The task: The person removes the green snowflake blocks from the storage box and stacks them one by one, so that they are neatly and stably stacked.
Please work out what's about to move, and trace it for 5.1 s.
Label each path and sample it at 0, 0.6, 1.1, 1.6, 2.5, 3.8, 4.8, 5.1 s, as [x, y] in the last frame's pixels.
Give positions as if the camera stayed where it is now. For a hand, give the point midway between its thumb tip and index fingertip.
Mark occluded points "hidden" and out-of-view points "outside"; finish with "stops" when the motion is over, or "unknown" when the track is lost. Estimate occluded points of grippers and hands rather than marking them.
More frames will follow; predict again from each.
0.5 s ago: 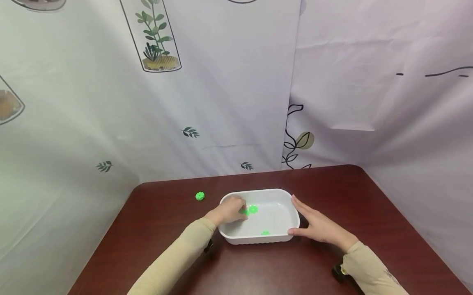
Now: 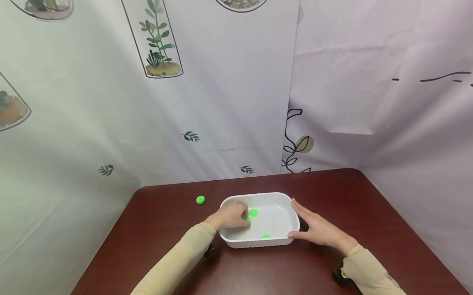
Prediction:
green snowflake block: [248, 219] [248, 220] [248, 224] [247, 225] [248, 223] [205, 190] [201, 196] [201, 197]
left hand: [244, 224] [244, 225] [244, 229] [245, 228] [246, 229] [201, 191] [195, 195] [196, 196]

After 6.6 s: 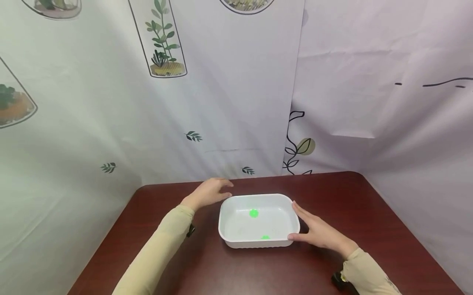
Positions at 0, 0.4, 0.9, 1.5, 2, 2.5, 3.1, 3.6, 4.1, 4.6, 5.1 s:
green snowflake block: [265, 238] [265, 238] [265, 238] [271, 236] [270, 229] [267, 230] [270, 230] [272, 222] [257, 199] [221, 179] [198, 187]
left hand: [229, 193] [258, 213] [269, 239] [268, 242] [266, 234] [262, 235] [265, 236] [269, 228] [256, 205] [218, 182] [194, 189]

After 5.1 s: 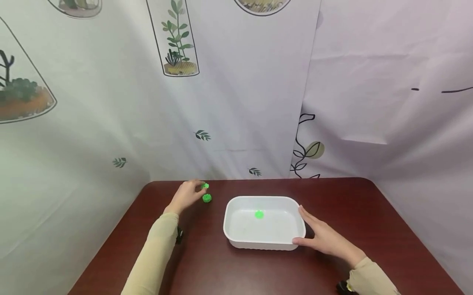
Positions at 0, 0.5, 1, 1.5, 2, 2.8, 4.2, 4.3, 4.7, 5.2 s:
green snowflake block: [205, 186] [208, 195] [208, 195] [209, 196] [208, 198] hidden [207, 198] stops
left hand: [202, 188] [202, 196] [202, 198] [203, 198] [204, 193] [248, 180] [262, 219] [262, 219] [260, 222] [260, 222]

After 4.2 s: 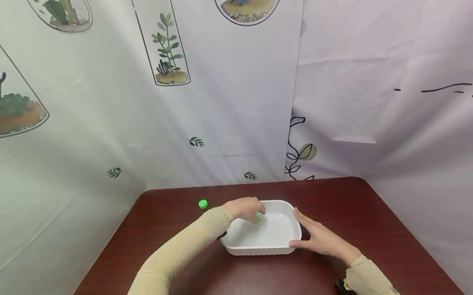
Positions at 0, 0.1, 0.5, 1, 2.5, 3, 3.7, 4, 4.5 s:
green snowflake block: [257, 219] [258, 219] [259, 220] [262, 221] [278, 226] [279, 226] [278, 221] [277, 213] [256, 195]
left hand: [258, 221] [257, 222] [256, 225] [256, 225] [274, 231] [274, 232] [277, 226] [277, 218] [256, 199]

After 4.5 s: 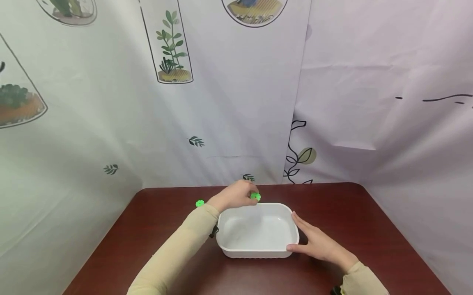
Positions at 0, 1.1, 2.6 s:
green snowflake block: [256, 197] [206, 184] [202, 201]
left hand: [255, 201] [206, 187] [199, 205]

